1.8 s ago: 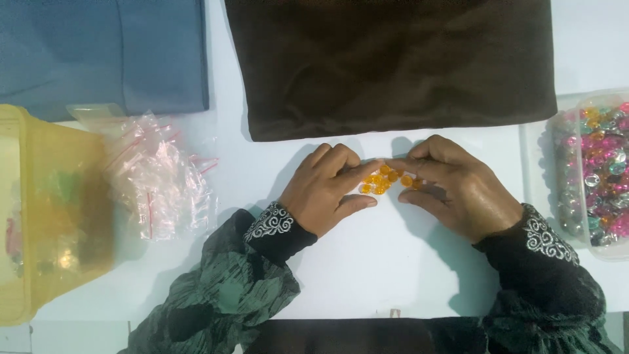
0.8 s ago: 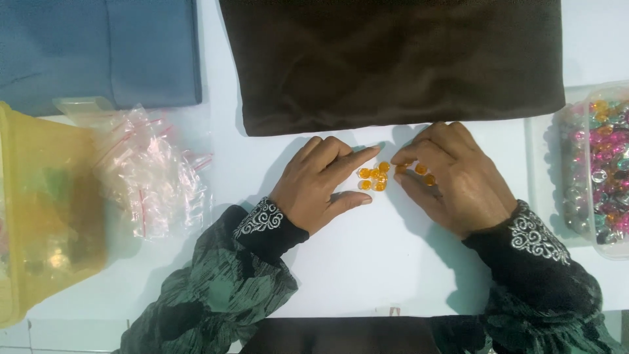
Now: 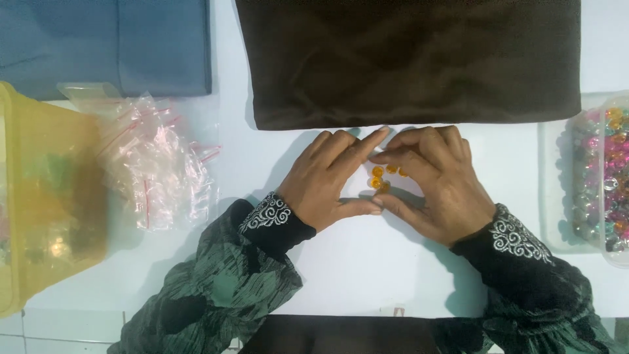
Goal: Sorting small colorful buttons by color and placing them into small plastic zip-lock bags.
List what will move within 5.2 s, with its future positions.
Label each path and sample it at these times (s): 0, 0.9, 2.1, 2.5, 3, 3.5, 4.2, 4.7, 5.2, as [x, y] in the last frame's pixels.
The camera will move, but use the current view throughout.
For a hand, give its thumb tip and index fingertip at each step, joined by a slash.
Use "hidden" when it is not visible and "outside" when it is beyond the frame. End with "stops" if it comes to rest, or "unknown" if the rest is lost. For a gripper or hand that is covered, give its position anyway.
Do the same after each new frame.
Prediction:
bunch of orange buttons: [384, 177] [376, 193] [385, 191] stops
small clear zip-lock bag: hidden hidden [152, 234] [186, 215] [349, 158] [332, 169] [324, 171] [317, 170] [316, 176]
left hand: [383, 210]/[382, 134] [362, 227]/[382, 136] [141, 243]/[75, 225] [162, 263]/[121, 230] [323, 158]/[324, 154] [339, 164]/[322, 165] [330, 181]/[335, 141] [343, 182]/[333, 116] [329, 159]/[334, 136]
right hand: [374, 199]/[378, 158] [361, 207]/[353, 186] [155, 220]/[143, 203] [196, 229]/[204, 221] [363, 157]/[375, 135] [352, 172]/[346, 162] [326, 210]/[333, 192] [327, 190]/[339, 193] [324, 194]/[315, 180]

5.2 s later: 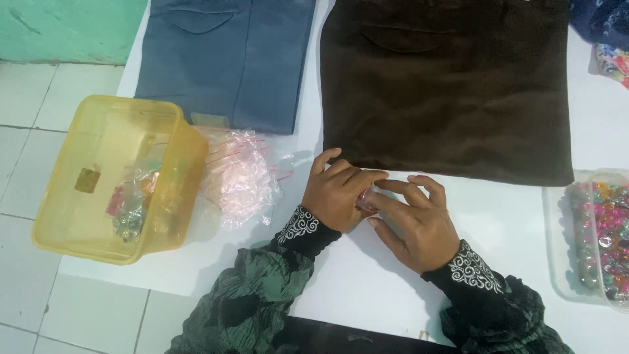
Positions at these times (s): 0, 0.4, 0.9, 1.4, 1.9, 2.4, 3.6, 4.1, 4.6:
bunch of orange buttons: [418, 221] [418, 221] [418, 221] [415, 216] hidden hidden [389, 235] hidden hidden
small clear zip-lock bag: [368, 201] [364, 199] [367, 199] [373, 212] stops
left hand: [376, 191]/[386, 172] [375, 192]/[386, 177] [394, 212]/[391, 197] [399, 228]/[396, 209] [394, 229]/[379, 217] [394, 226]/[387, 212] stops
right hand: [372, 215]/[368, 202] [364, 222]/[363, 207] [437, 228]/[432, 192] [430, 216]/[427, 206] [380, 222]/[369, 209] [412, 219]/[402, 215] [398, 211]/[387, 201] [459, 252]/[403, 227] [442, 244]/[435, 229]

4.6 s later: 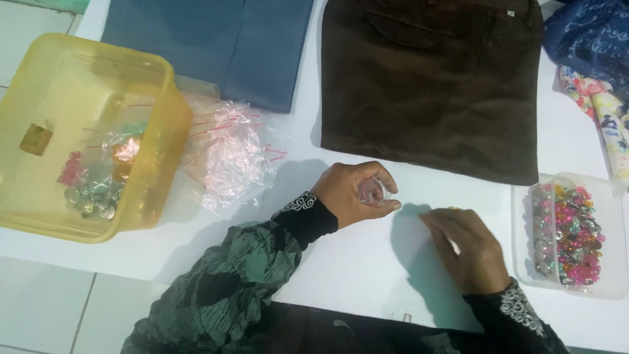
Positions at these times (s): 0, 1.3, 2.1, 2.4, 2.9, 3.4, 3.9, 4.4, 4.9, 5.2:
small clear zip-lock bag: [371, 192] [373, 195] [402, 170] [392, 178] [393, 183] [397, 175] [391, 177] [398, 179] [406, 168] [398, 175]
left hand: [399, 209]/[390, 194] [398, 218]/[388, 202] [403, 198]/[401, 176] [400, 197]/[396, 171] [399, 172]/[398, 168] [395, 165]/[394, 156] [387, 168]/[385, 165] [393, 178]/[390, 170] [391, 185]/[393, 171] [383, 189]/[387, 181]
right hand: [432, 229]/[426, 215] [383, 215]/[382, 191] [415, 172]/[423, 150] [406, 171]/[409, 163] [407, 172]/[404, 172] [400, 175]/[398, 179] [405, 172]/[404, 174] [402, 176]/[407, 174] [395, 194]/[401, 181] [391, 195]/[397, 189]

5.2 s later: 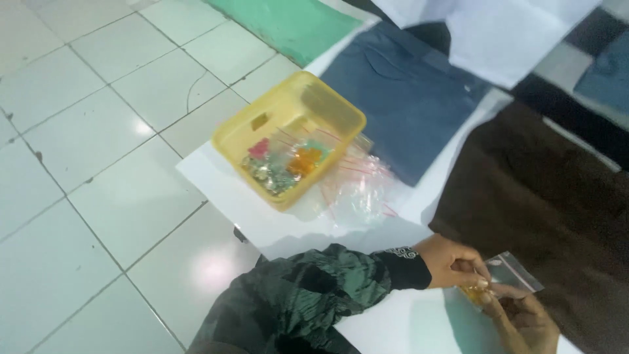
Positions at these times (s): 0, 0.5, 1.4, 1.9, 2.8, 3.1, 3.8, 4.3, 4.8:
bunch of orange buttons: [475, 292] [373, 215] hidden hidden hidden hidden hidden hidden hidden
small clear zip-lock bag: [497, 279] [392, 198] hidden hidden hidden hidden hidden hidden hidden
left hand: [482, 282]/[485, 279] [370, 200]/[381, 183] [325, 146]/[321, 147] [359, 143]/[369, 128] outside outside outside outside outside
right hand: [481, 293]/[488, 291] [404, 203]/[407, 207] [334, 139]/[334, 125] [413, 289]/[426, 269] outside outside outside outside outside

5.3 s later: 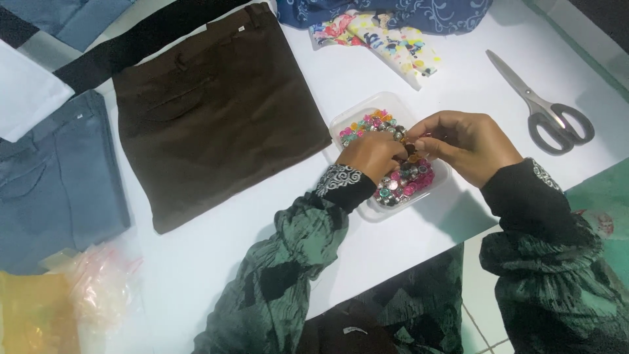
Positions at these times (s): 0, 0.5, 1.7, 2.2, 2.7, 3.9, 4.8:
first bunch of pink buttons: hidden hidden [241, 226] [236, 227] [228, 231] [233, 228] [233, 228]
left hand: [394, 165]/[401, 159] [388, 139]/[397, 131] [229, 231]/[232, 225] [219, 243]/[210, 222] [216, 244]/[204, 219] [391, 161]/[382, 154] [384, 131]/[393, 122]
right hand: [418, 143]/[408, 139] [415, 141]/[402, 137] [267, 218]/[259, 219] [222, 231]/[213, 224] [218, 232]/[213, 221] [401, 182]/[394, 179] [396, 157]/[382, 140]

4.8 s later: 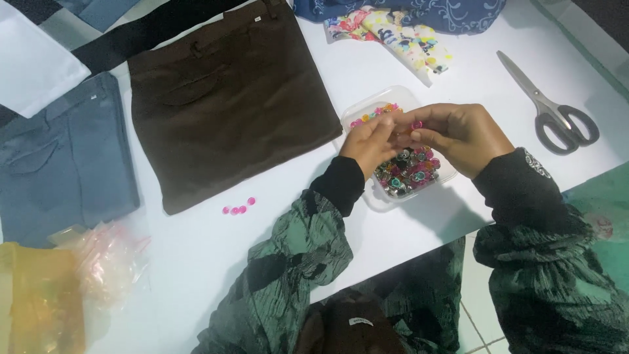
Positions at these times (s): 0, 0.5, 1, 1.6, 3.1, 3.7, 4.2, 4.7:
second bunch of pink buttons: [416, 126] [415, 121] hidden hidden [244, 203] [239, 201] [241, 198] hidden
left hand: [393, 117]/[401, 110] [395, 130]/[403, 113] [384, 117]/[404, 107] [383, 154]/[373, 147] [215, 208]/[227, 202] [239, 228]/[222, 193] [233, 222]/[217, 188] [249, 205]/[238, 187]
right hand: [405, 139]/[392, 123] [404, 130]/[394, 117] [420, 122]/[413, 118] [407, 144]/[406, 138] [253, 203]/[251, 201] [241, 206]/[233, 196] [243, 200]/[237, 193] [335, 150]/[327, 142]

